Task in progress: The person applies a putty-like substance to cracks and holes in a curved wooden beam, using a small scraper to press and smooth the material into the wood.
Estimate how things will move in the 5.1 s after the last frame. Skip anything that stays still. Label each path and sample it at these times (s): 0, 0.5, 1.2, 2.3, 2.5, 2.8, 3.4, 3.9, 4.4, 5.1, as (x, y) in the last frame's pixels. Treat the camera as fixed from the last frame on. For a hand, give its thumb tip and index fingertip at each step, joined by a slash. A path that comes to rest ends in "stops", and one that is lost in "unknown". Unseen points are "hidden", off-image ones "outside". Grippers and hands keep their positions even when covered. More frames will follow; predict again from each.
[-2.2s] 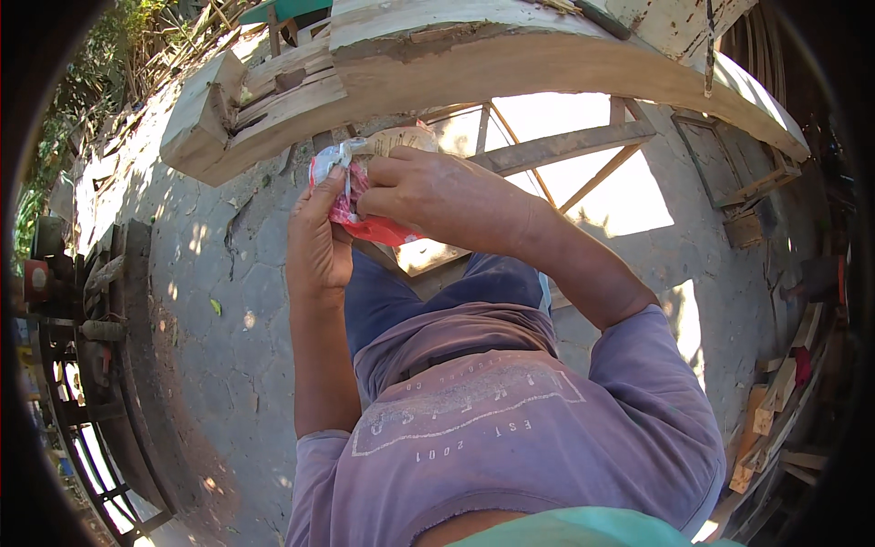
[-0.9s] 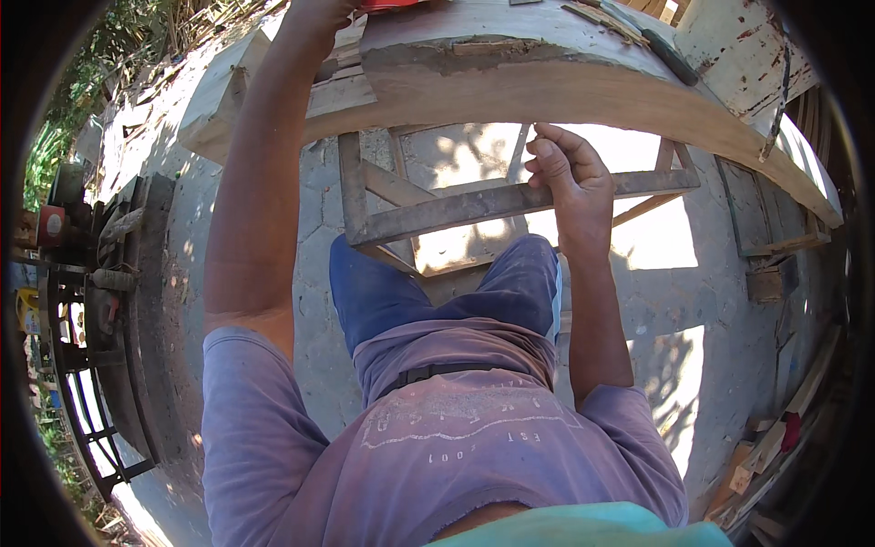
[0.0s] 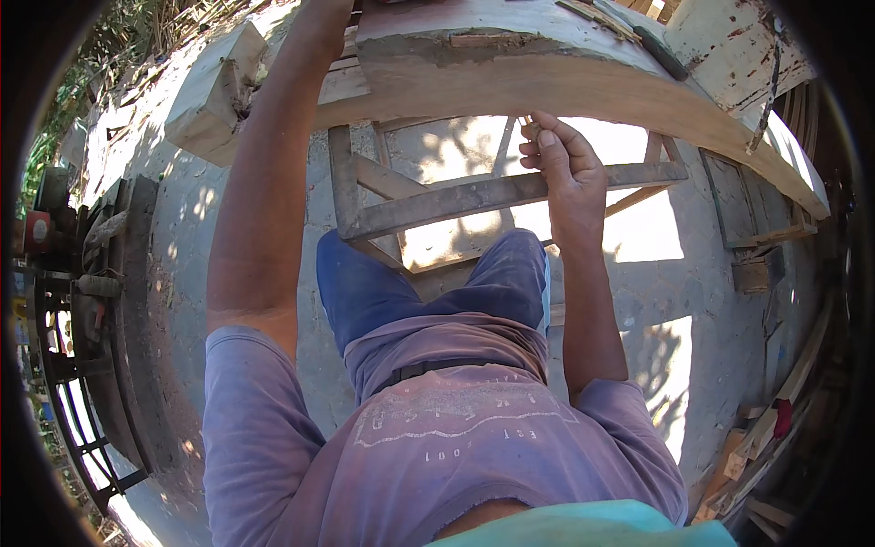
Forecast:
small lump of brown putty: (526, 120) (543, 93) (476, 33) hidden hidden hidden hidden hidden hidden hidden
small metal scraper with dark handle: (656, 49) (656, 49) (656, 49) hidden hidden (638, 22) (641, 56) (524, 66) (525, 64) (532, 65)
left hand: outside (439, 37)/(434, 6) (461, 40)/(447, 32) (466, 42)/(470, 36) (468, 40)/(472, 29) (465, 43)/(464, 24) (453, 41)/(445, 43) stops
right hand: (547, 132)/(535, 117) (549, 106)/(549, 85) (508, 37)/(507, 24) (575, 7)/outside (638, 25)/(633, 9) (651, 32)/(648, 20) (634, 64)/(630, 29) (551, 111)/(511, 62) (559, 112)/(516, 63) (570, 105)/(531, 64)

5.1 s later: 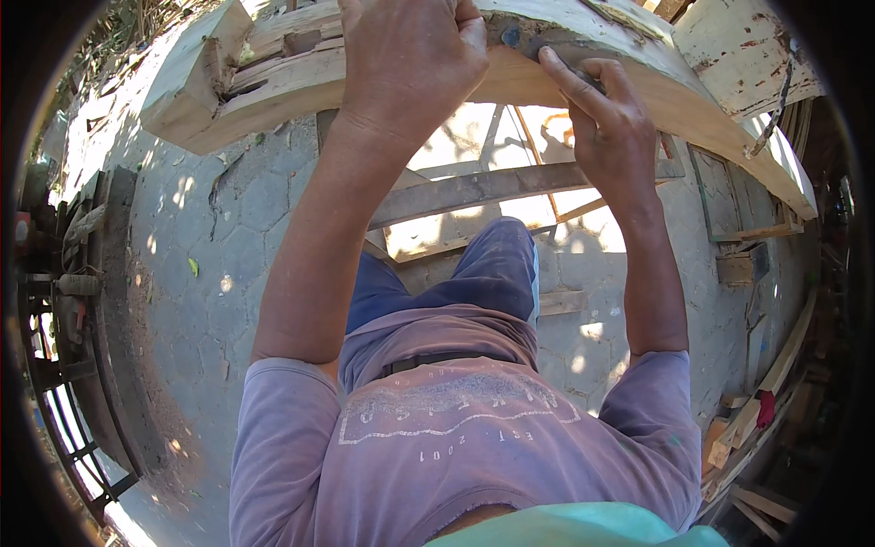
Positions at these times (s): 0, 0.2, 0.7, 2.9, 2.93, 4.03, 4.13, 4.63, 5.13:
small metal scraper with dark handle: (540, 53) (569, 43) (533, 24) (531, 53) (526, 53) (551, 51) (533, 54) (533, 53) (510, 46)
left hand: (467, 21)/(458, 27) (469, 20)/(458, 25) (469, 23)/(457, 27) (460, 13)/(451, 13) (459, 14)/(450, 13) stops
right hand: (578, 97)/(544, 53) (591, 93)/(567, 46) (584, 60)/(541, 23) (556, 105)/(541, 60) (549, 107)/(535, 60) (563, 102)/(552, 58) (548, 102)/(537, 61) (547, 102)/(529, 60) (507, 98)/(504, 55)

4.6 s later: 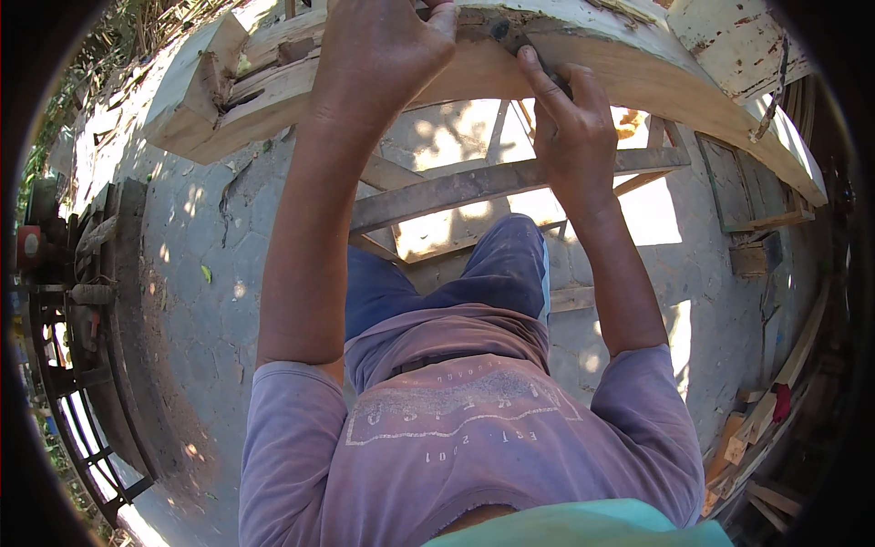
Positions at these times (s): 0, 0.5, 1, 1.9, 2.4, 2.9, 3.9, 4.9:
small metal scraper with dark handle: (520, 45) (494, 41) (496, 61) (540, 47) (531, 48) (561, 34) (560, 15) (573, 1)
right hand: (541, 95)/(518, 53) (500, 93)/(492, 50) (515, 111)/(498, 68) (550, 105)/(542, 60) (542, 105)/(531, 59) (586, 92)/(569, 48) (622, 46)/(590, 22) (609, 30)/(588, 5)

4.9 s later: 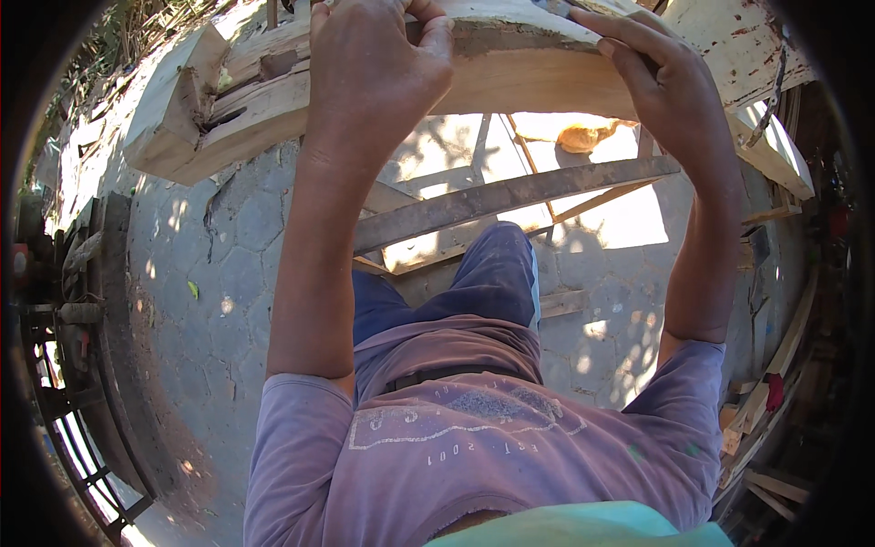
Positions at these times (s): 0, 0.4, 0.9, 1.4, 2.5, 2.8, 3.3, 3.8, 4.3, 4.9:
small metal scraper with dark handle: (563, 11) (543, 87) (457, 60) (480, 78) (468, 60) (457, 64) (449, 58) (428, 46) (453, 19) (442, 46)
left hand: (428, 20)/(414, 24) (348, 13)/(360, 6) (357, 78)/(356, 35) (364, 83)/(358, 32) (359, 87)/(359, 34) (360, 86)/(361, 33) (355, 89)/(356, 37) (359, 87)/(360, 34) (352, 87)/(357, 36) (350, 88)/(359, 36)
right hand: (600, 42)/(578, 15) (545, 115)/(537, 75) (481, 111)/(454, 70) (498, 126)/(478, 86) (492, 118)/(468, 73) (481, 125)/(458, 75) (481, 114)/(451, 69) (461, 103)/(434, 57) (501, 58)/(473, 20) (461, 102)/(451, 59)

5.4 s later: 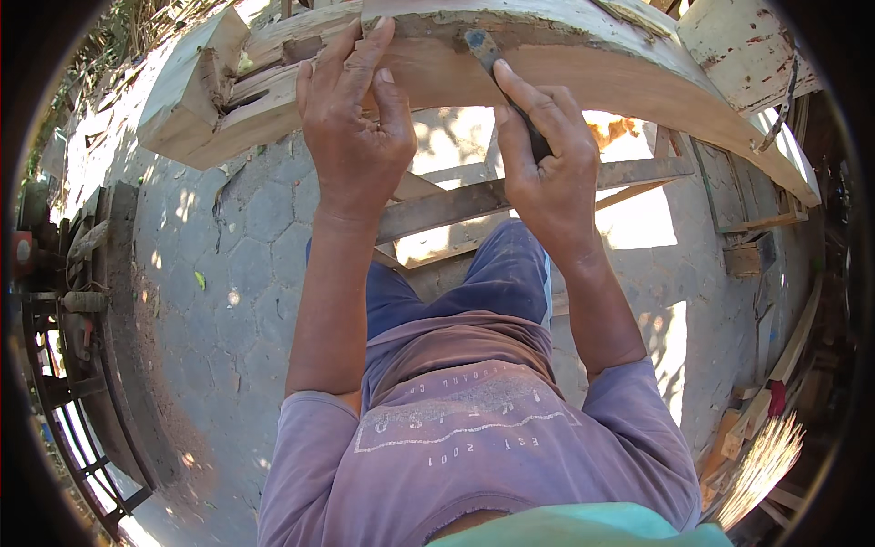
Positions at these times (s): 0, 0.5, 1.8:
small metal scraper with dark handle: (495, 66) (513, 49) (522, 73)
right hand: (507, 115)/(502, 70) (548, 96)/(513, 55) (539, 129)/(528, 86)

